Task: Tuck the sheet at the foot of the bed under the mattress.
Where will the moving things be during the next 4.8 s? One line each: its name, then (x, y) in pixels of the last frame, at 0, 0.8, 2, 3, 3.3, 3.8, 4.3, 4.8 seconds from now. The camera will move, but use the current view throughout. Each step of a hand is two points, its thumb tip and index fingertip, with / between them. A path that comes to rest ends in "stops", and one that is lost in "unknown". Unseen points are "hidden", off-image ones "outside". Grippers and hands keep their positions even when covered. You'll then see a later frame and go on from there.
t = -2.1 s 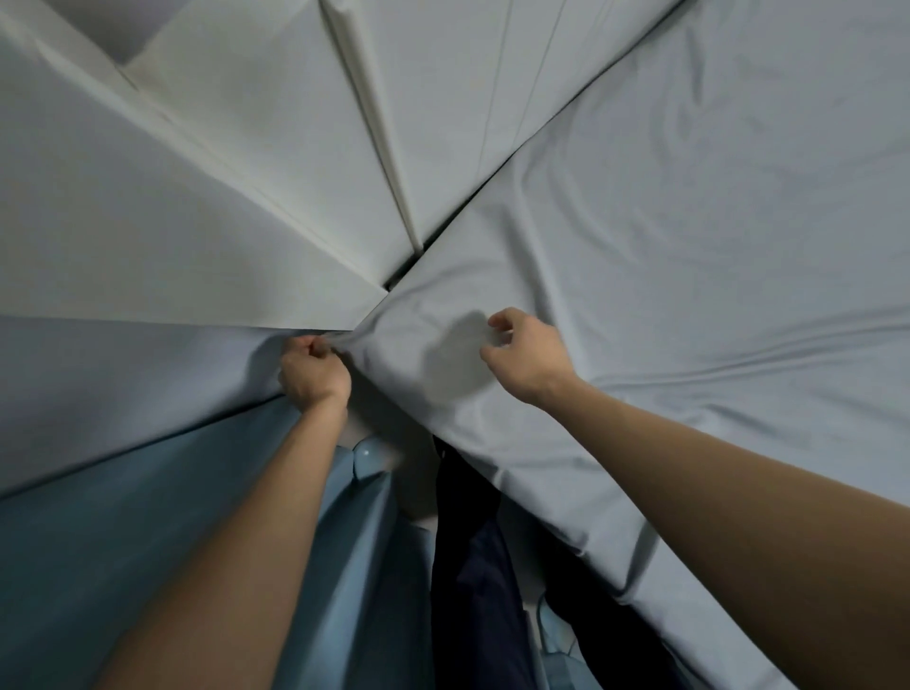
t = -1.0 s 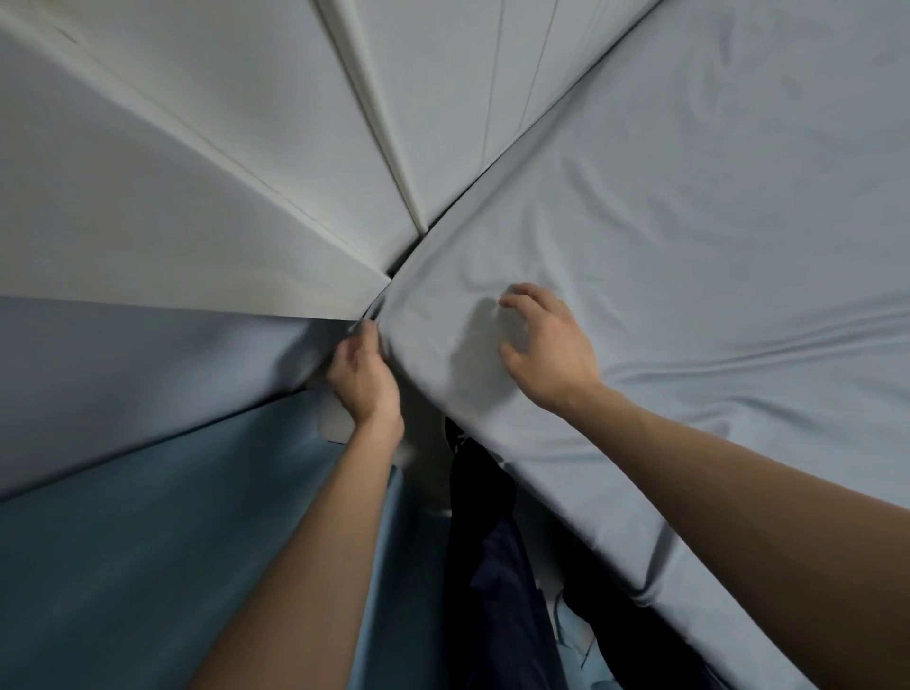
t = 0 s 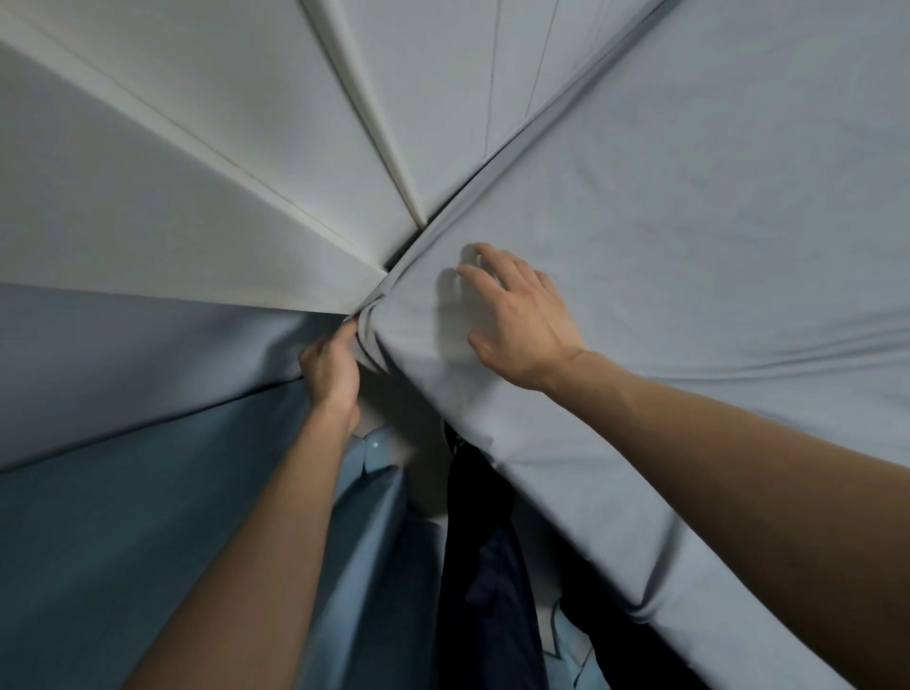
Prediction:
grey bed sheet: (711, 249) (730, 239) hidden hidden hidden hidden hidden (885, 453)
left hand: (353, 325)/(359, 335) (382, 326)/(383, 340) outside/(904, 69) unknown
right hand: (481, 334)/(464, 267) (483, 300)/(471, 224) outside unknown

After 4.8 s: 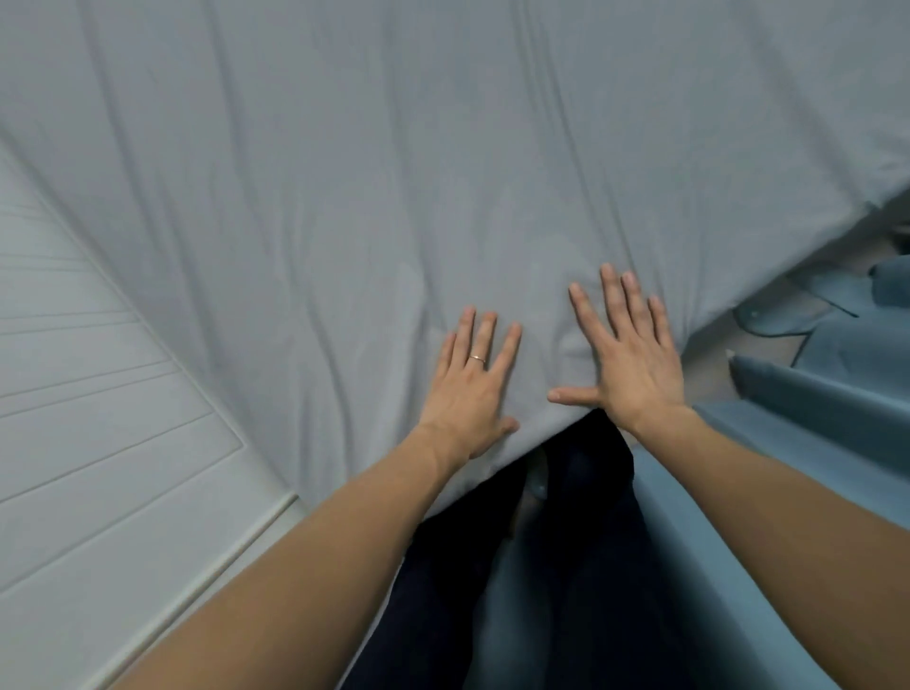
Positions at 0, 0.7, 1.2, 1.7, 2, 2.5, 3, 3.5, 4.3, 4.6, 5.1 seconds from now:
grey bed sheet: (455, 185) (406, 249) (383, 316) (342, 305) (385, 215) (519, 134) (591, 86) (645, 17) outside outside outside
left hand: (517, 417)/(512, 321) (521, 447)/(486, 361) (414, 511)/(327, 447) (412, 529)/(333, 456) (408, 494)/(331, 444) (652, 355)/(642, 234) (660, 368)/(677, 256) (676, 360)/(691, 285) (825, 219)/(874, 112) (846, 223)/(905, 129) outside
right hand: (550, 396)/(583, 283) (519, 423)/(515, 318) (471, 462)/(452, 366) (468, 475)/(448, 372) (462, 451)/(448, 363) (734, 218)/(772, 165) (775, 226)/(811, 164) outside outside outside outside

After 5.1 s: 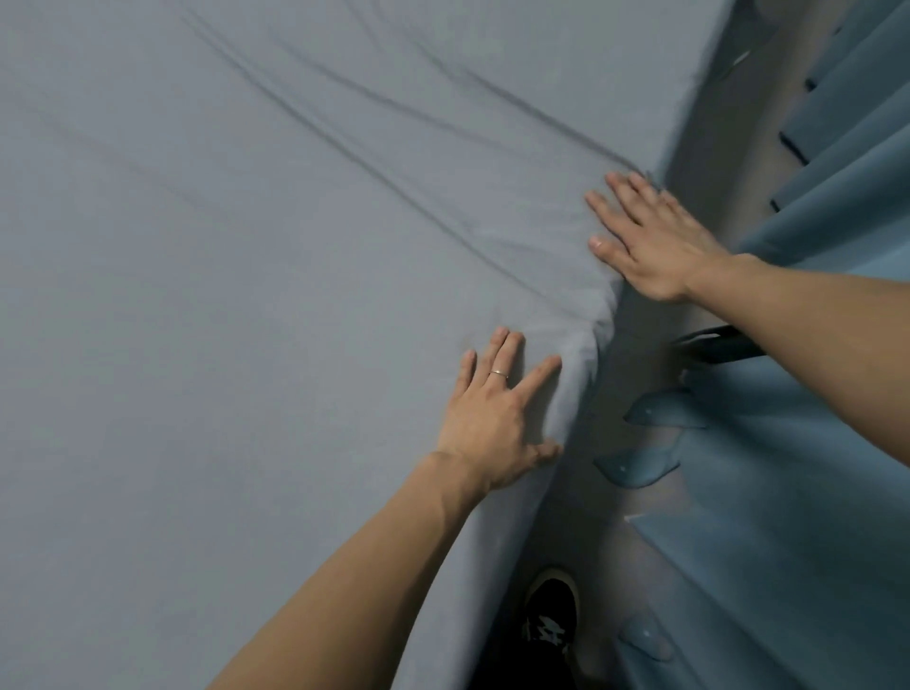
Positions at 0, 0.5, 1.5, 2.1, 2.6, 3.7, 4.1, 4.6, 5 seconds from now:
grey bed sheet: (313, 277) (309, 235) outside (372, 44) (407, 78) outside outside outside outside
left hand: (560, 442)/(556, 350) (560, 451)/(555, 354) outside (558, 136)/(526, 68) (581, 186)/(551, 95) (650, 61)/outside outside outside outside
right hand: (595, 240)/(594, 192) (600, 233)/(603, 181) outside (628, 79)/(614, 40) (658, 82)/(646, 46) outside outside outside outside

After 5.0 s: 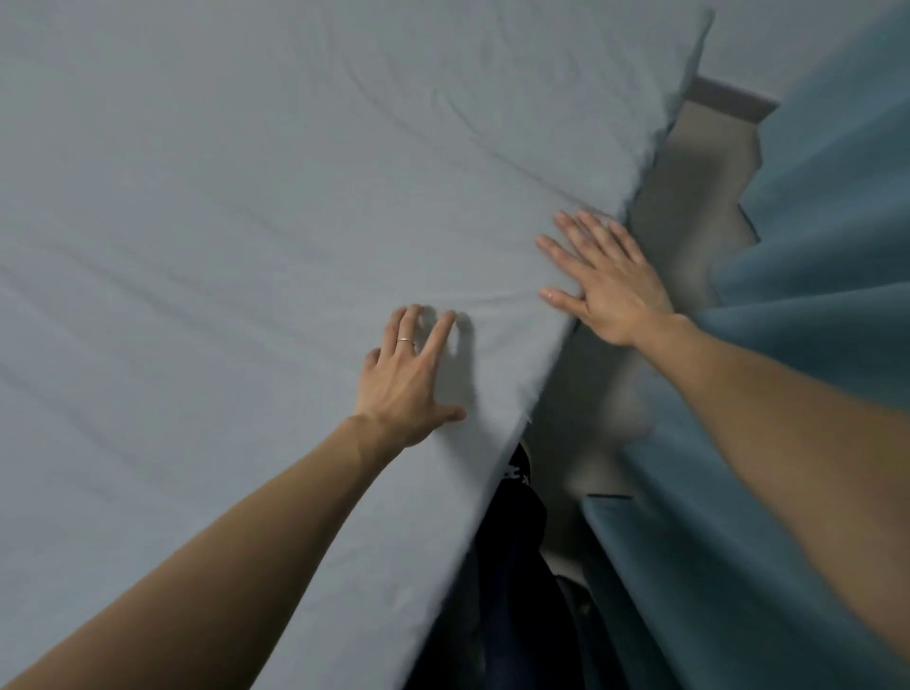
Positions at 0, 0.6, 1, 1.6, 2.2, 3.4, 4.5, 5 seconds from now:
grey bed sheet: (284, 299) (299, 188) (328, 160) (342, 152) (53, 432) stops
left hand: (466, 410)/(447, 307) (506, 254)/(484, 178) (533, 226)/(517, 126) (554, 197)/(537, 96) outside unknown
right hand: (547, 292)/(546, 241) (599, 129)/(600, 86) (632, 102)/(632, 58) (644, 74)/(656, 8) outside unknown

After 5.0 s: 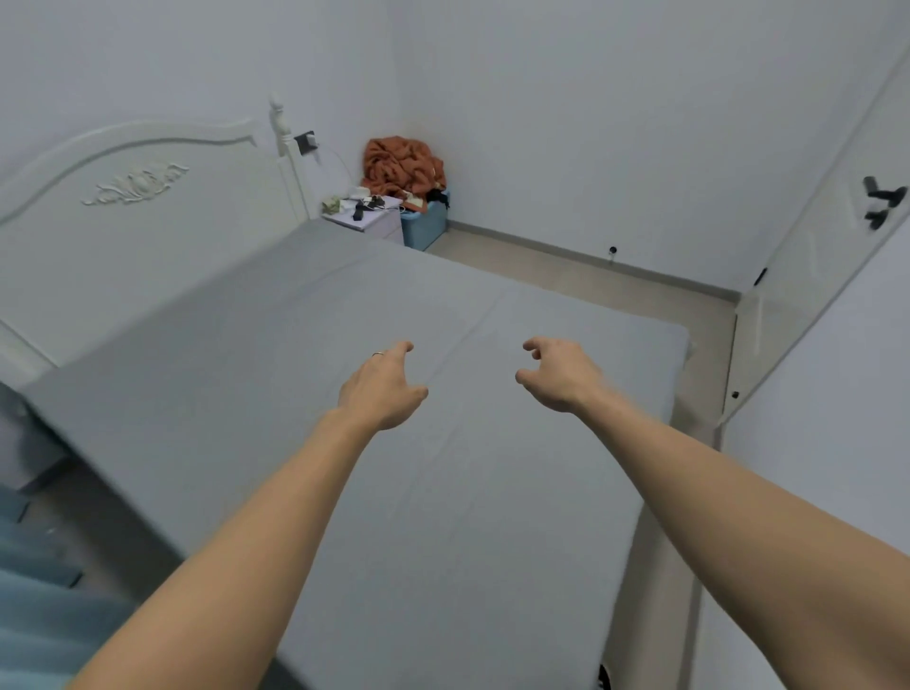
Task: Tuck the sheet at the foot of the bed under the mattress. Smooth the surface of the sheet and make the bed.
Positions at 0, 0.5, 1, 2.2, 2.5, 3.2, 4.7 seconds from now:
left hand: (418, 386)/(406, 341) (455, 340)/(428, 314) (447, 376)/(418, 361) (585, 238)/(567, 233) (580, 232)/(562, 229) (603, 176)/(585, 182) (616, 153)/(612, 161)
right hand: (524, 370)/(528, 339) (511, 323)/(502, 305) (510, 353)/(498, 336) (625, 240)/(614, 237) (613, 222)/(603, 222) (596, 169)/(585, 175) (575, 139)/(561, 147)

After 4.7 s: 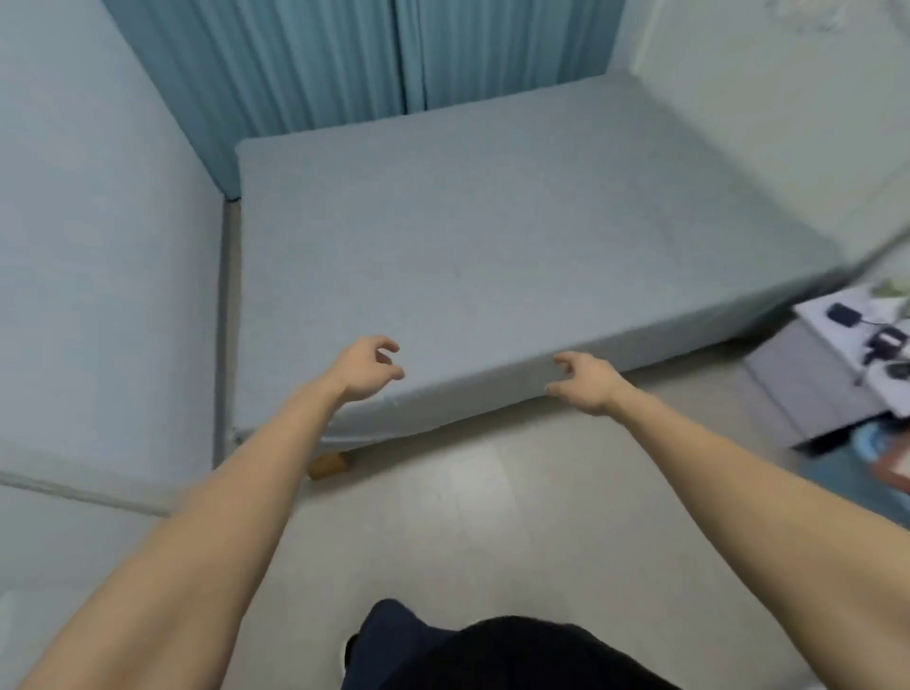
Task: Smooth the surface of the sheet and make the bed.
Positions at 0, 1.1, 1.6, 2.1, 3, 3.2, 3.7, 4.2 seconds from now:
grey bed sheet: (483, 249) (483, 249) (483, 249) (682, 267) (652, 280) (607, 296) (545, 316) (582, 297)
left hand: (403, 376)/(397, 353) (735, 250)/(721, 237) (723, 293)/(711, 275) (726, 305)/(713, 285) (691, 319)/(677, 299) (602, 344)/(576, 323) (552, 382)/(539, 348) (585, 361)/(568, 330)
right hand: (548, 386)/(556, 360) (823, 265)/(820, 263) (739, 289)/(736, 275) (731, 291)/(729, 280) (688, 311)/(684, 302) (612, 336)/(603, 324) (559, 377)/(548, 345) (609, 349)/(606, 316)

